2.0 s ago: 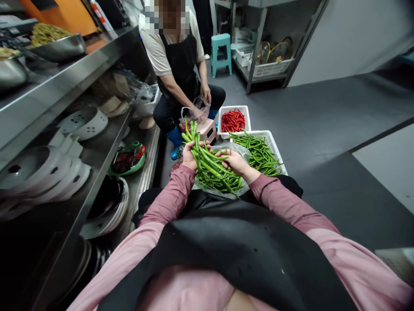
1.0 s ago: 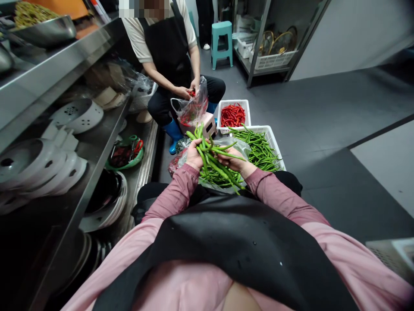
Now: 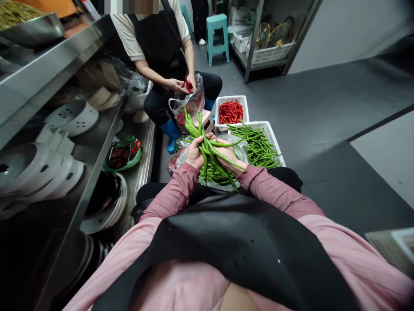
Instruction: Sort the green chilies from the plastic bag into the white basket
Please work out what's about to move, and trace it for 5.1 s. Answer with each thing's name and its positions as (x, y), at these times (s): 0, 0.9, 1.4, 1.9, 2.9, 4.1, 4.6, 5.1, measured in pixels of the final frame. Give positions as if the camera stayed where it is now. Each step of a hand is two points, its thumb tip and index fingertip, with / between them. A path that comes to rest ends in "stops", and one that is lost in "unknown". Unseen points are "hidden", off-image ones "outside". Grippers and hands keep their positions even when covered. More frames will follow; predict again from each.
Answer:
bunch of green chilies: (206, 145) (188, 143) (184, 140) (183, 137) (181, 129) (230, 144) (256, 120) hidden
left hand: (203, 137)/(208, 137) (180, 130)/(181, 132) (172, 125)/(173, 127) unknown
right hand: (207, 143)/(209, 145) (215, 165)/(216, 162) (226, 159)/(222, 162) (222, 163)/(225, 172) (200, 166)/(199, 161) (232, 161)/(224, 138) (259, 132)/(255, 125) unknown

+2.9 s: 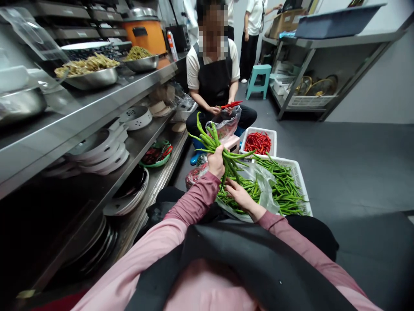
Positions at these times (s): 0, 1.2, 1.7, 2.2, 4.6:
bunch of green chilies: (219, 150) (261, 177) (289, 161) hidden hidden
clear plastic bag of green chilies: (245, 190) (245, 190) (245, 190) (245, 190) (236, 182)
left hand: (223, 144)/(223, 147) (269, 186)/(267, 177) (279, 178)/(276, 170) (230, 212)/(236, 212) (257, 202)/(256, 197)
right hand: (224, 188)/(222, 183) (262, 194)/(255, 169) (291, 172)/(288, 165) unknown

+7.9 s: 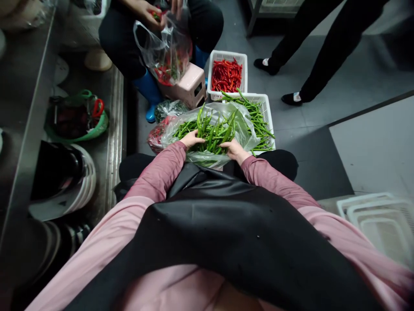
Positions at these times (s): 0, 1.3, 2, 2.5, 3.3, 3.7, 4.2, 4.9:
bunch of green chilies: (211, 136) (208, 136) (205, 135) (205, 139) (203, 129) (199, 118) (201, 124) (194, 123)
left hand: (206, 141)/(205, 134) (206, 138)/(206, 135) (206, 138)/(204, 135) (204, 138)/(203, 138) (212, 139)/(212, 134) (207, 133)/(206, 126) (208, 137)/(208, 128) (203, 131)/(203, 126)
right hand: (219, 145)/(221, 139) (213, 141)/(213, 137) (208, 139)/(210, 135) (210, 140)/(212, 138) (201, 147)/(203, 130) (195, 137)/(200, 120) (203, 128)/(205, 125) (208, 117)/(202, 119)

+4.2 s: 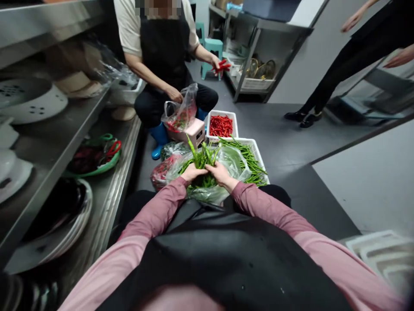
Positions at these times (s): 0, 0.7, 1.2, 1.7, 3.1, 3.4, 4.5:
bunch of green chilies: (203, 162) (198, 160) (192, 162) (196, 162) (200, 170) (203, 170) (202, 167)
left hand: (209, 172)/(209, 165) (205, 167)/(205, 163) (196, 165)/(195, 161) (199, 168)/(202, 163) (208, 173)/(211, 168) (202, 176)/(208, 171) (202, 171)/(208, 167)
right hand: (205, 165)/(207, 162) (209, 156)/(205, 157) (215, 168)/(215, 170) (203, 163)/(200, 163) (211, 171)/(212, 174) (216, 169)/(216, 174) (211, 160)/(211, 162)

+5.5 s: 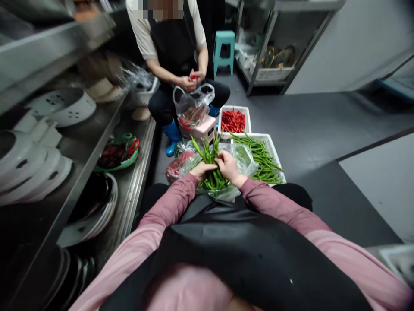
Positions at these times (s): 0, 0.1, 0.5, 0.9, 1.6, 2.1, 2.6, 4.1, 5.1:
bunch of green chilies: (209, 159) (209, 160) (211, 163) (212, 164) (214, 164) (213, 162) (215, 162) (221, 167) (219, 167)
left hand: (216, 167)/(218, 162) (216, 167)/(218, 161) (219, 168)/(220, 161) (223, 169)/(220, 163) (224, 171)/(223, 165) (223, 169)/(222, 163) (223, 172)/(221, 166) (225, 180)/(225, 172) (221, 182)/(222, 172)
right hand: (215, 160)/(216, 161) (215, 158)/(216, 159) (213, 159)/(215, 160) (212, 155)/(214, 153) (218, 158)/(219, 160) (220, 158)/(218, 158) (218, 161)/(218, 161) (226, 155)/(229, 157) (229, 163)/(229, 161)

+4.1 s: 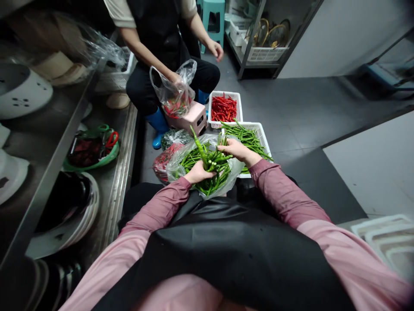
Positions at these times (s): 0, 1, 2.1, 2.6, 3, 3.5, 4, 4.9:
bunch of green chilies: (212, 160) (209, 160) (214, 172) (213, 165) (218, 170) (214, 166) (217, 169) (218, 166)
left hand: (216, 174)/(216, 165) (212, 176)/(214, 165) (212, 187)/(216, 180) (212, 183)/(216, 175) (214, 187)/(221, 176) (213, 184)/(216, 175) (214, 185)/(215, 178) (215, 186)/(216, 179)
right hand: (216, 147)/(220, 149) (220, 154)/(220, 153) (218, 172)/(217, 174) (222, 166)/(216, 165) (222, 169)/(222, 170) (217, 158)/(214, 158) (217, 155)/(219, 157) (219, 151)/(218, 152)

